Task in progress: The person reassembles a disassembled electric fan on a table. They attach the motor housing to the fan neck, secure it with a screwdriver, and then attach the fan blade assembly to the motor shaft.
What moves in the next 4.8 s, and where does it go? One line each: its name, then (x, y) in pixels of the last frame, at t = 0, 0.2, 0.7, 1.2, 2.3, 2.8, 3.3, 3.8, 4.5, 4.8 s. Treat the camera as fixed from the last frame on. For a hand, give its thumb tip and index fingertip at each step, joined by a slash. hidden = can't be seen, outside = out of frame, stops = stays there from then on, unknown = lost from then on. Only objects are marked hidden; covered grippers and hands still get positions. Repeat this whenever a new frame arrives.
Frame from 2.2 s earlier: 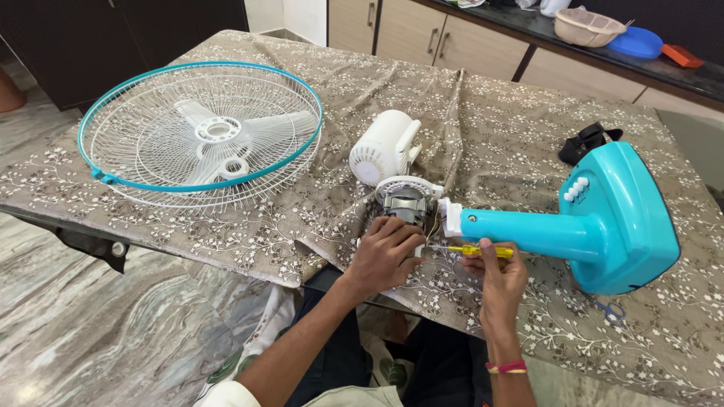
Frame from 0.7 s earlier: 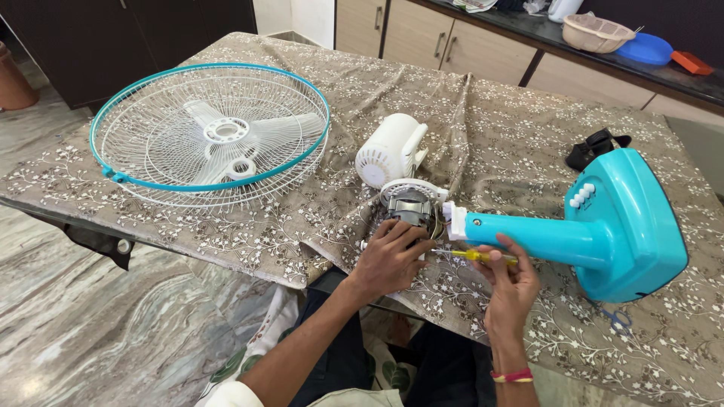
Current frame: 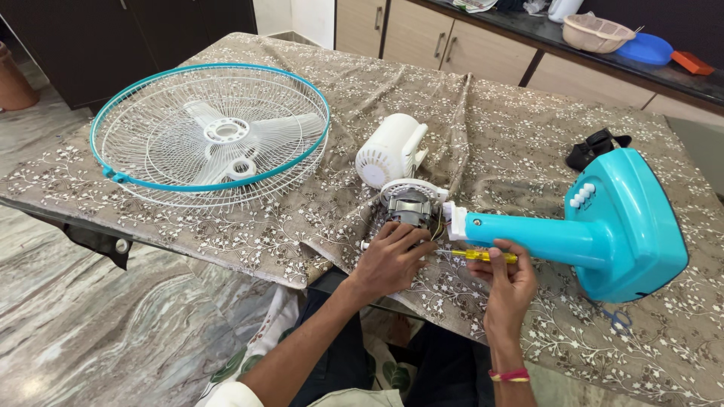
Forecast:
right hand: (494, 249)/(494, 242) (501, 249)/(494, 240) (488, 250)/(493, 240) (495, 249)/(491, 241) (490, 253)/(491, 245) (488, 254)/(487, 252) (491, 253)/(489, 257) (485, 261)/(496, 252) (489, 256)/(493, 258) (484, 265)/(499, 251)

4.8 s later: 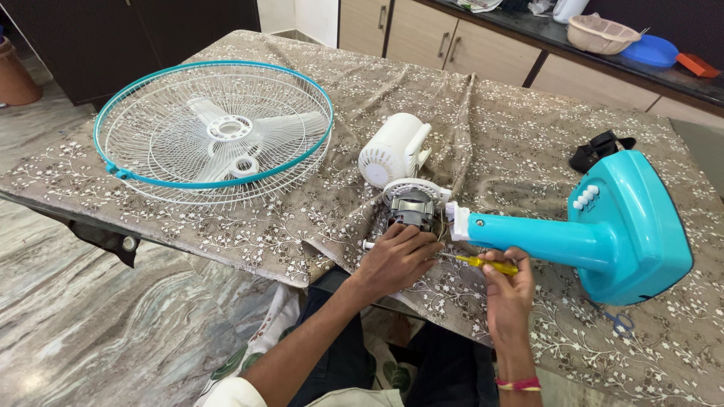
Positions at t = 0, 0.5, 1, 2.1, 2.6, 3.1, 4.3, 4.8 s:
yellow screwdriver: (478, 262) (491, 291) (487, 288) (459, 298) (462, 303) hidden hidden (472, 333)
left hand: (435, 264)/(439, 246) (439, 269)/(444, 253) (448, 247)/(443, 240) (438, 250)/(435, 245) (438, 242)/(437, 239) (434, 227)/(427, 219) (441, 236)/(438, 235) (437, 240)/(430, 234)
right hand: (488, 266)/(502, 253) (514, 281)/(525, 263) (465, 263)/(470, 244) (449, 237)/(448, 242) (451, 236)/(449, 238) (436, 250)/(437, 251) (425, 274)/(429, 264) (441, 258)/(444, 249)

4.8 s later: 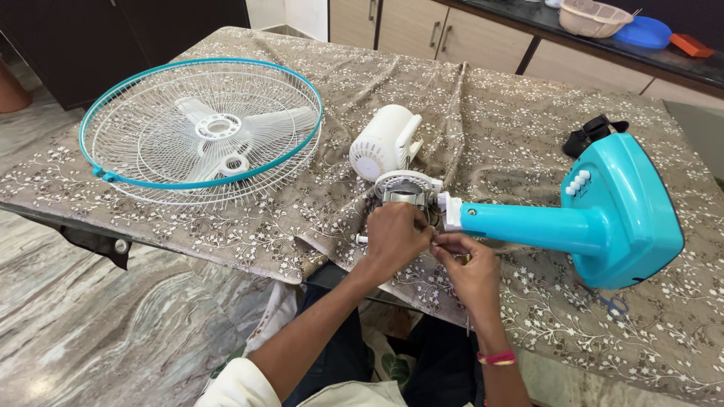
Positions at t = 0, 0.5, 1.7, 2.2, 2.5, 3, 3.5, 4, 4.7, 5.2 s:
yellow screwdriver: (467, 321) (461, 324) hidden hidden hidden hidden hidden (465, 300) (473, 273) (460, 263)
left hand: (429, 230)/(422, 224) (427, 231)/(421, 226) (427, 230)/(425, 225) (426, 224)/(424, 223) (425, 227)/(422, 222) (427, 228)/(419, 222) (434, 217)/(424, 223) (419, 254)/(421, 231) stops
right hand: (434, 249)/(436, 239) (429, 252)/(431, 242) (430, 245)/(429, 245) (432, 244)/(425, 246) (434, 239)/(435, 245) (432, 237)/(425, 250) (430, 239)/(427, 243) (453, 239)/(443, 250) (478, 265)/(483, 257) (468, 272)/(466, 258)

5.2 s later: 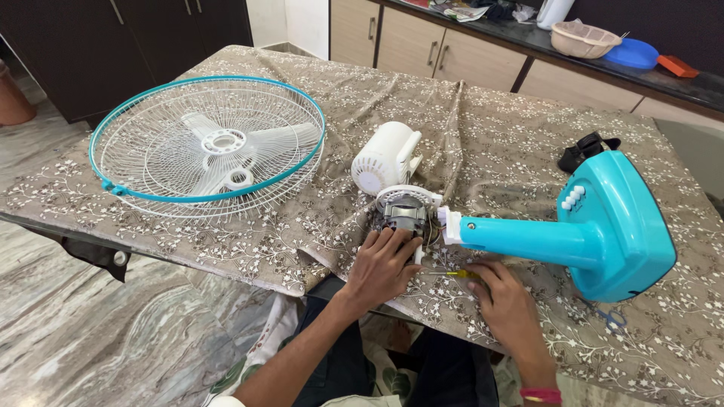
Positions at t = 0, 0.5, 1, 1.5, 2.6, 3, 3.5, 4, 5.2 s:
yellow screwdriver: (462, 274) (468, 266) (466, 260) (466, 260) (467, 263) (466, 262) (460, 257) (453, 265) (468, 280)
left hand: (421, 268)/(416, 239) (421, 268)/(418, 238) (420, 268)/(417, 238) (420, 266)/(416, 237) (420, 266)/(417, 237) (421, 266)/(415, 235) (411, 264)/(414, 237) (412, 261)/(412, 234) (383, 226)/(370, 217)
right hand: (470, 283)/(468, 269) (480, 269)/(473, 258) (480, 265)/(471, 251) (477, 260)/(469, 251) (473, 263)/(479, 261) (465, 266)/(468, 260) (468, 258)/(466, 251) (461, 261)/(462, 273) (438, 204)/(438, 191)

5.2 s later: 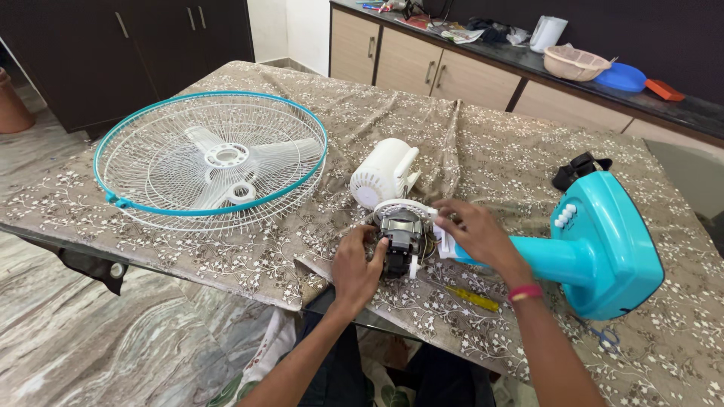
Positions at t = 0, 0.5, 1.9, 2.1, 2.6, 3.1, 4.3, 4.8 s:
teal fan stand with motor: (536, 257) (536, 257) (536, 257) (536, 257) (536, 257) (538, 264) (567, 235) (555, 245)
left hand: (383, 241)/(371, 233) (376, 243)/(370, 237) (376, 244)/(372, 241) (379, 245)/(374, 241) (384, 239)/(376, 232) (391, 200)/(386, 216) (439, 237)/(407, 172) (421, 263)/(407, 201)
right hand: (438, 221)/(438, 208) (428, 229)/(432, 208) (439, 218)/(429, 223) (444, 217)/(431, 224) (444, 230)/(442, 204) (457, 274)/(455, 233) (488, 212)/(503, 210) (473, 247)/(492, 218)

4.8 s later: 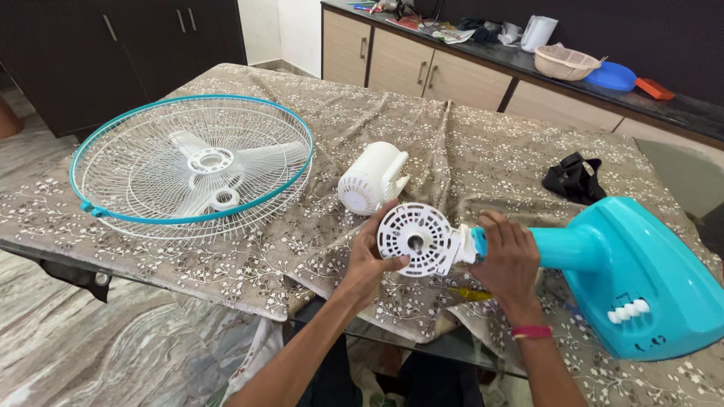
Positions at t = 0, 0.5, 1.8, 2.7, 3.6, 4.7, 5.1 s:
teal fan stand with motor: (545, 246) (538, 246) (535, 248) (529, 246) (537, 253) (560, 253) (545, 245)
white plastic motor cover: (372, 177) (372, 177) (373, 174) (381, 194) (363, 177) (360, 209) (386, 211)
left hand: (412, 267)/(397, 204) (392, 275)/(386, 228) (384, 189)/(341, 171) (363, 225)/(363, 170) (366, 207)/(351, 163) (355, 206)/(315, 200) (356, 189)/(356, 179)
right hand: (465, 249)/(483, 220) (449, 275)/(455, 234) (374, 298)/(394, 237) (393, 287)/(388, 238) (396, 300)/(396, 276) (415, 278)/(427, 252) (409, 291)/(414, 267)

